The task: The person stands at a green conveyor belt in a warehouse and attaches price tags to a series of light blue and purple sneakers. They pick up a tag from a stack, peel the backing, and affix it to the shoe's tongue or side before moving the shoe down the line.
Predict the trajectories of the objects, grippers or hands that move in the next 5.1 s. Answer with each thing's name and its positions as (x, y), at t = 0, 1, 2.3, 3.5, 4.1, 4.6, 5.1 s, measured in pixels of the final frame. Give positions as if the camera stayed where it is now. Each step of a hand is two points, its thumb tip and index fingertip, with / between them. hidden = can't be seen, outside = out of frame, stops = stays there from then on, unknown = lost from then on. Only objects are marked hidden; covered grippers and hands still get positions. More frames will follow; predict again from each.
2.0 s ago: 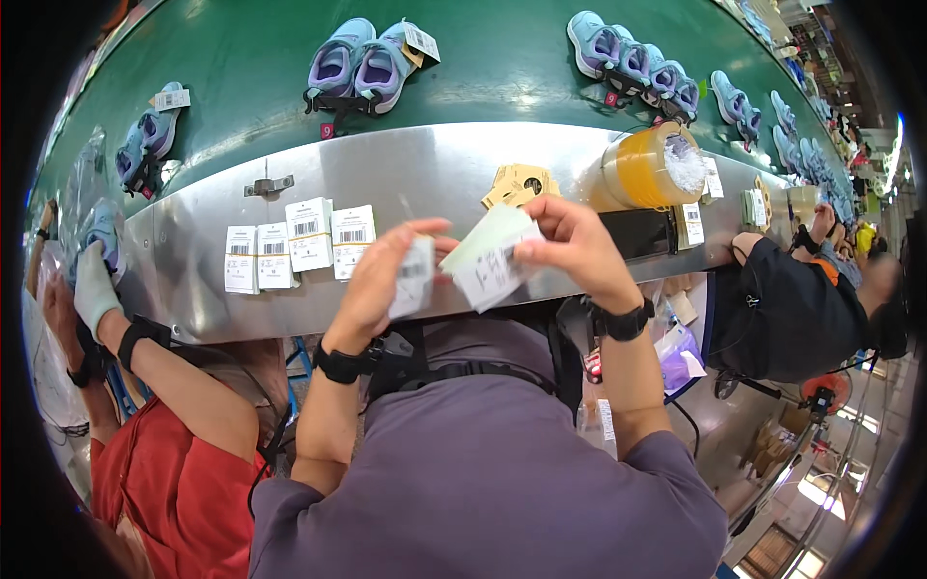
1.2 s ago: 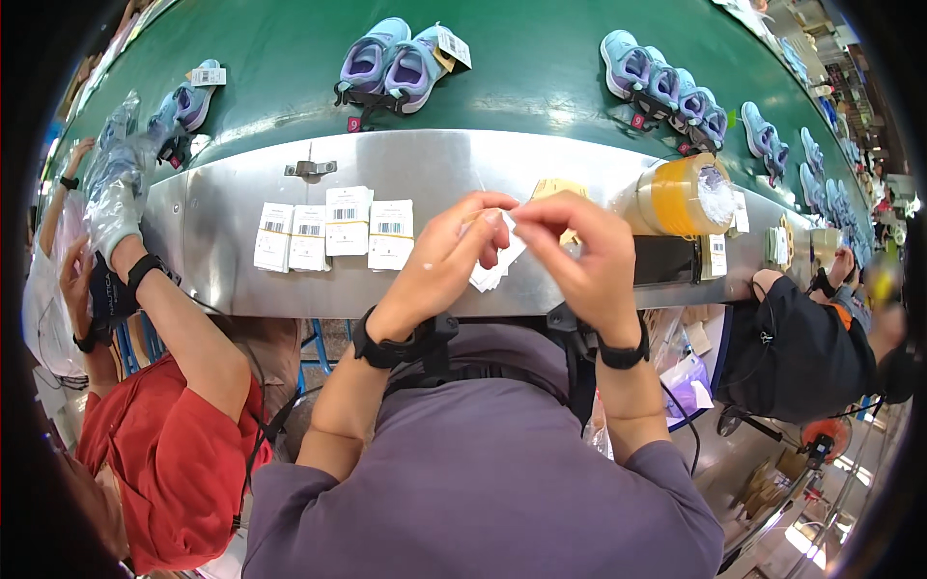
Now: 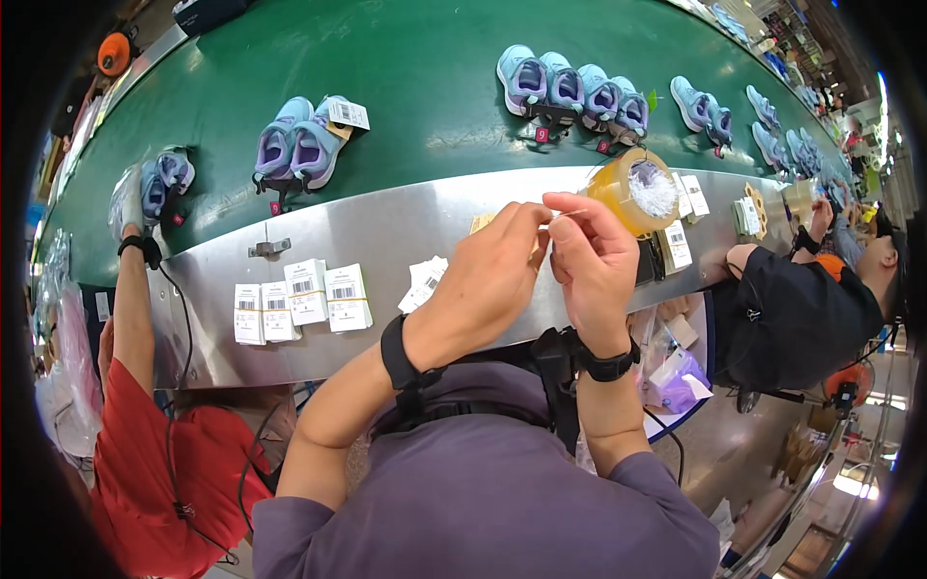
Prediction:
white barcode tag paired with brown tag: hidden hidden hidden (529, 111) (506, 85) (505, 94) (493, 97)
pair of light blue and purple sneakers: (540, 83) (540, 83) (524, 81) (471, 106) (434, 107) stops
left hand: (546, 240)/(547, 223) (563, 196)/(560, 176) (556, 118)/(549, 105) (491, 78)/(489, 78) (493, 67)/(496, 71) (491, 63)/(496, 62) (492, 72)/(486, 57)
right hand: (560, 219)/(545, 200) (618, 221)/(632, 213) (623, 121)/(612, 114) (506, 80)/(502, 82) (521, 85)/(517, 82) (510, 66)/(500, 69) (500, 68)/(491, 72)

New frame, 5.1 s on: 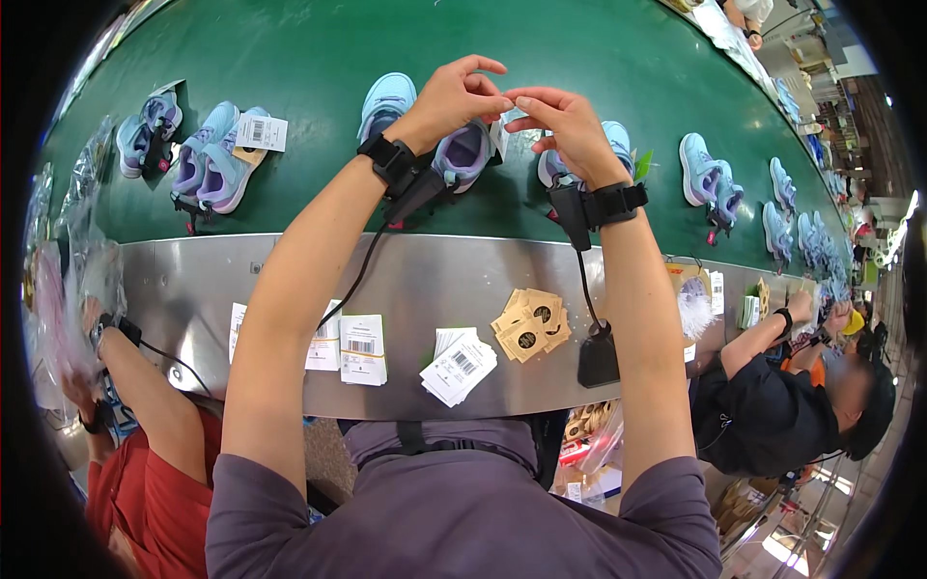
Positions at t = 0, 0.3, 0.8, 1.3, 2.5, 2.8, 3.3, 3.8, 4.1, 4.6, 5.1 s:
white barcode tag paired with brown tag: (501, 135) (493, 134) (483, 127) stops
white barcode tag paired with brown tag: hidden hidden hidden hidden (605, 369) (711, 340) (700, 317) (705, 344) (716, 343) (738, 352) (753, 358)
left hand: (509, 100)/(506, 76) (501, 100)/(504, 77) (523, 150)/(531, 119) (478, 343)/(459, 333) (594, 369)/(599, 357) (704, 327)/(711, 326) (701, 306)/(703, 294) (716, 328)/(711, 320) (724, 340)/(722, 331) (742, 356)/(751, 341) (694, 225)/(698, 207)
right hand: (521, 98)/(507, 98) (512, 94)/(504, 94) (560, 200)/(570, 187) (545, 337)/(566, 328) (696, 319)/(703, 313) (744, 320)/(743, 314) (780, 355)/(782, 347) (722, 331)/(742, 317) (732, 331)/(745, 316) (765, 329)/(770, 325) (773, 353)/(774, 349)

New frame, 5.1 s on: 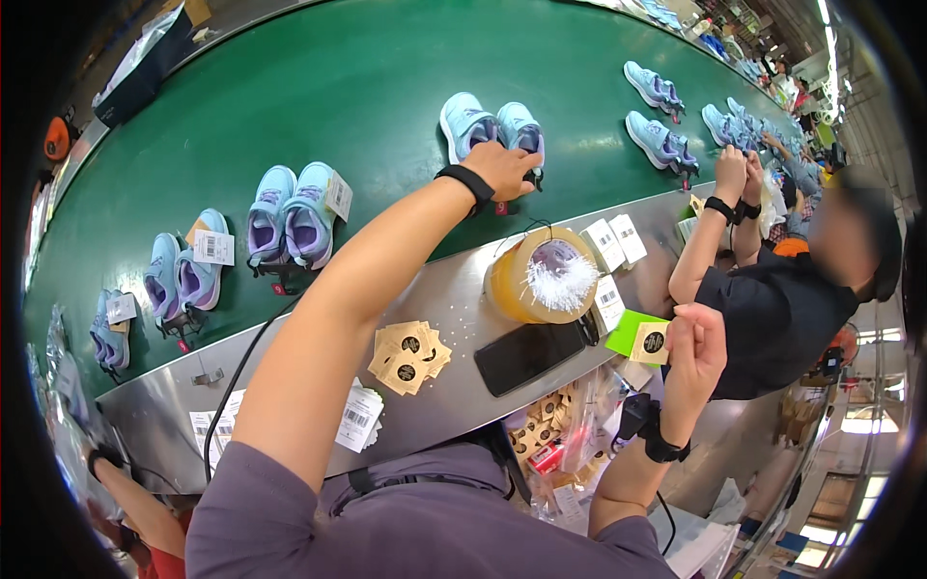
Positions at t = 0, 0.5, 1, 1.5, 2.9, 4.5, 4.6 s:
pair of light blue and purple sneakers: (492, 133) (387, 172) (278, 193) stops
white barcode tag paired with brown tag: (640, 339) (442, 277) (447, 197) (422, 194) (399, 183) hidden hidden
left hand: (528, 185)/(530, 160) (402, 222)/(394, 207) (402, 168)/(407, 168) (400, 163)/(394, 164) (361, 152)/(363, 130) (419, 262)/(448, 226) (440, 286)/(470, 248)
right hand: (677, 317)/(676, 310) (431, 238)/(408, 225) (432, 177)/(431, 172) (408, 173)/(404, 170) (384, 155)/(372, 155) (562, 397)/(569, 393) (560, 406)/(567, 402)

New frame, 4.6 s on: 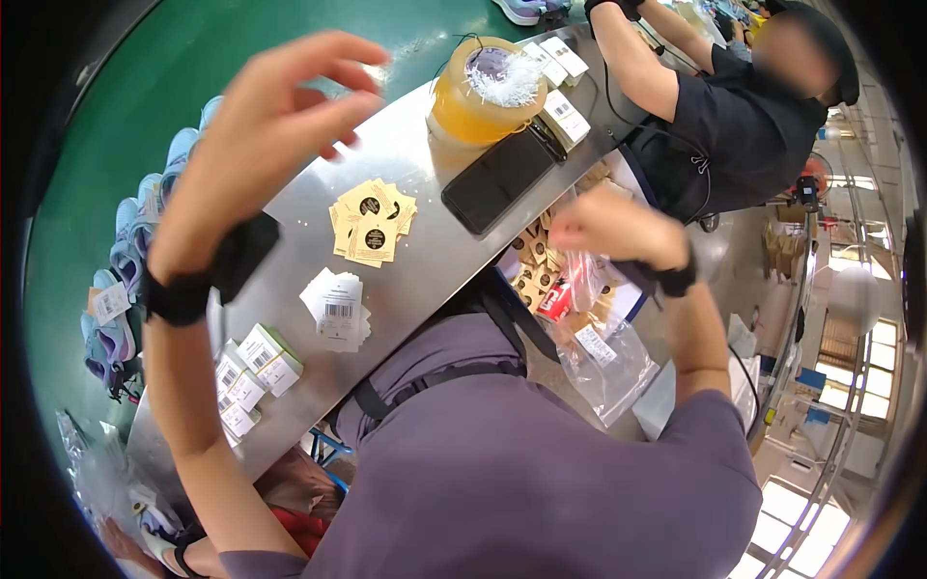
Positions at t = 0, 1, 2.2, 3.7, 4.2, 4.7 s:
left hand: (356, 110)/(380, 64) (557, 268)/(549, 248) (541, 259)/(542, 241) (749, 392)/(769, 380) (762, 403)/(779, 392) (770, 431)/(791, 420)
right hand: (552, 239)/(558, 236) (554, 279)/(547, 256) (596, 200)/(591, 197) (605, 309)/(591, 211) (585, 311)/(563, 192) (599, 334)/(594, 196)

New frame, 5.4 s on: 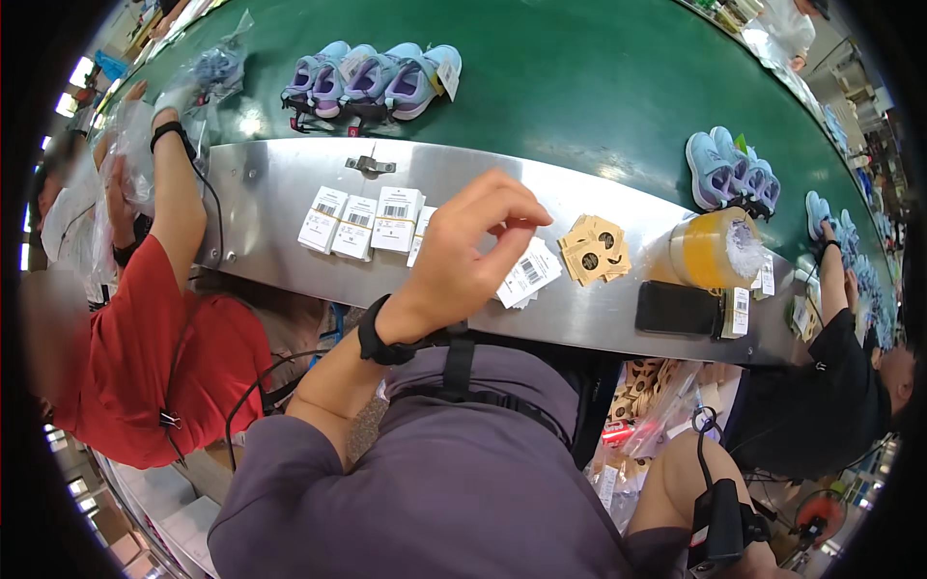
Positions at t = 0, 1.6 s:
left hand: (519, 229)/(542, 221) (546, 273)/(524, 243)

